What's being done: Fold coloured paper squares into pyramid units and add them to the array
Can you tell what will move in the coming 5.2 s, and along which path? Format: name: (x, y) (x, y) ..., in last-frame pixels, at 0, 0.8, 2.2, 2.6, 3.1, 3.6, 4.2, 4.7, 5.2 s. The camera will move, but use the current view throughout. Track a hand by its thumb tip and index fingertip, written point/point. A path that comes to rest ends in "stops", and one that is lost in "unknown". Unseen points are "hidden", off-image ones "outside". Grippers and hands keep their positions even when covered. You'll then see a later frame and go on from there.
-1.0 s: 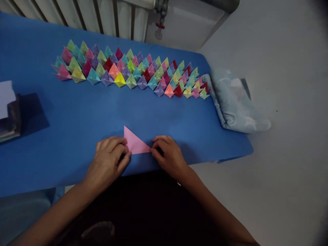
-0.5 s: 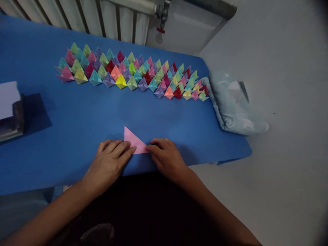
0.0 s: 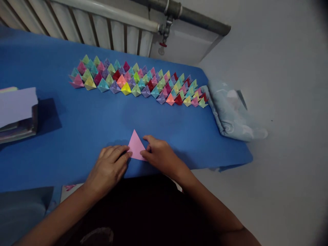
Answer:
pink folded origami paper: (136, 147) (146, 114) (150, 105) (152, 114) (140, 118) (136, 117) (139, 114) (142, 120) (142, 119)
left hand: (126, 159)/(132, 153) (142, 119)/(136, 122) (142, 102)/(140, 109) (144, 109)/(142, 114) (141, 99)/(142, 111) (140, 103)/(135, 108) (140, 101)/(135, 108) (136, 117)/(141, 120) (137, 124)/(140, 119)
right hand: (144, 151)/(139, 140) (148, 119)/(151, 117) (155, 101)/(152, 91) (148, 111)/(149, 108) (144, 111)/(138, 110) (144, 116)/(136, 110) (142, 109)/(143, 106) (147, 115)/(143, 114) (151, 125)/(146, 120)

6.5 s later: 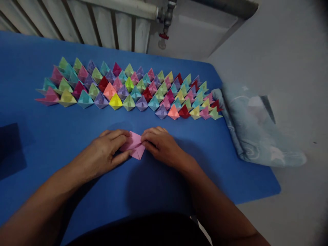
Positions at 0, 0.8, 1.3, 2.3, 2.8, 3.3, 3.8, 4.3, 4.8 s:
left hand: (133, 151)/(132, 145) (126, 142)/(123, 148) (125, 142)/(122, 148) (128, 154)/(133, 146) (128, 149)/(133, 146) (127, 148)/(131, 147) (125, 145)/(125, 147) (125, 143)/(121, 147) (124, 143)/(129, 142)
right hand: (143, 142)/(142, 145) (144, 138)/(145, 141) (144, 138)/(146, 141) (146, 137)/(147, 137) (147, 137)/(142, 134) (135, 147)/(132, 148) (133, 143)/(136, 146) (132, 141)/(135, 142) (134, 140)/(127, 139)

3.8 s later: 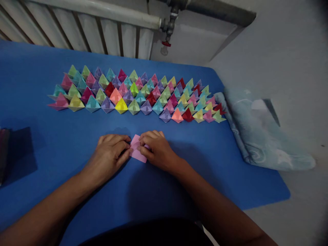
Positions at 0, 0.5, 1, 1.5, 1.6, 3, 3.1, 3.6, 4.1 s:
pink folded origami paper: (137, 149) (137, 149) (137, 149) (138, 150) (138, 149) (141, 148) (141, 149) (144, 124) (143, 132)
left hand: (131, 148)/(130, 150) (131, 146)/(127, 150) (130, 146)/(134, 146) (127, 147)/(136, 142) (126, 147)/(137, 142) (135, 142)/(135, 140) (133, 143)/(130, 143) (145, 130)/(133, 133) (142, 135)/(140, 131)
right hand: (138, 146)/(141, 150) (138, 145)/(140, 145) (139, 143)/(132, 142) (140, 140)/(133, 135) (140, 140)/(133, 135) (153, 134)/(149, 124) (155, 133)/(151, 124) (147, 130)/(145, 133) (144, 133)/(147, 138)

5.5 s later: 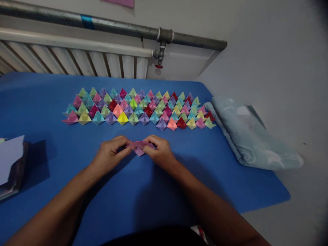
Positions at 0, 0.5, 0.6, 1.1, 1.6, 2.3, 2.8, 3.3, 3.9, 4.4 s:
pink folded origami paper: (139, 147) (139, 146) (139, 146) (136, 151) (137, 155) (138, 150) stops
left hand: (133, 146)/(133, 149) (133, 146)/(134, 145) (131, 145)/(134, 144) (132, 146)/(133, 149) (129, 157)/(133, 155) (131, 150)/(128, 153) (132, 149)/(127, 152) (132, 148)/(126, 152) (132, 148)/(126, 150) (131, 154)/(137, 150)
right hand: (143, 146)/(142, 149) (143, 144)/(140, 147) (141, 144)/(138, 145) (138, 146)/(136, 149) (144, 159)/(140, 156) (145, 151)/(146, 155) (145, 151)/(147, 155) (145, 151)/(146, 152) (144, 153)/(134, 149) (143, 152)/(134, 147)

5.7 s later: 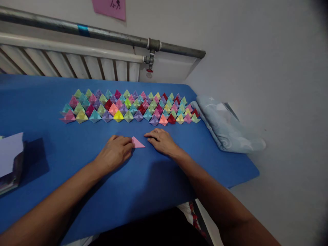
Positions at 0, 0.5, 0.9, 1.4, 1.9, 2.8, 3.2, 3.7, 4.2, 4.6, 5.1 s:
pink folded origami paper: (136, 143) (137, 143) (137, 143) (134, 139) (127, 132) (130, 134) (129, 134) (128, 138) (126, 141) (125, 141) (126, 144)
left hand: (132, 147)/(135, 147) (132, 145)/(135, 144) (132, 144)/(134, 144) (129, 140)/(132, 138) (125, 134)/(125, 136) (126, 135)/(125, 131) (123, 133)/(124, 133) (128, 133)/(123, 129) (126, 132)/(124, 134) (125, 132)/(122, 133) (127, 135)/(123, 134)
right hand: (148, 138)/(143, 134) (143, 131)/(140, 130) (143, 130)/(140, 131) (144, 130)/(140, 130) (126, 138)/(132, 130) (137, 133)/(130, 131) (138, 135)/(129, 135) (131, 137)/(133, 132) (124, 146)/(127, 137) (123, 145)/(128, 138) (128, 147)/(126, 137)

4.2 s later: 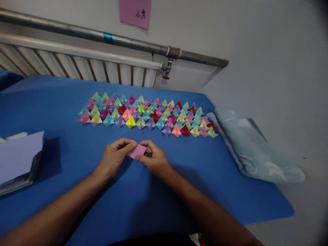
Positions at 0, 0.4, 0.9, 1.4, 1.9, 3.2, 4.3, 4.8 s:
pink folded origami paper: (137, 152) (136, 152) (136, 154) (135, 154) (134, 153) (137, 160) stops
left hand: (138, 143)/(135, 145) (137, 143)/(133, 142) (139, 146)/(135, 143) (139, 146)/(135, 144) (138, 146)/(134, 144) (132, 164)/(138, 163) (133, 162)/(135, 161) (133, 158)/(130, 161)
right hand: (135, 157)/(138, 147) (134, 157)/(139, 148) (138, 157)/(137, 147) (142, 154)/(140, 150) (136, 158)/(130, 160) (143, 164)/(139, 161) (142, 159)/(142, 161) (142, 157)/(142, 159)

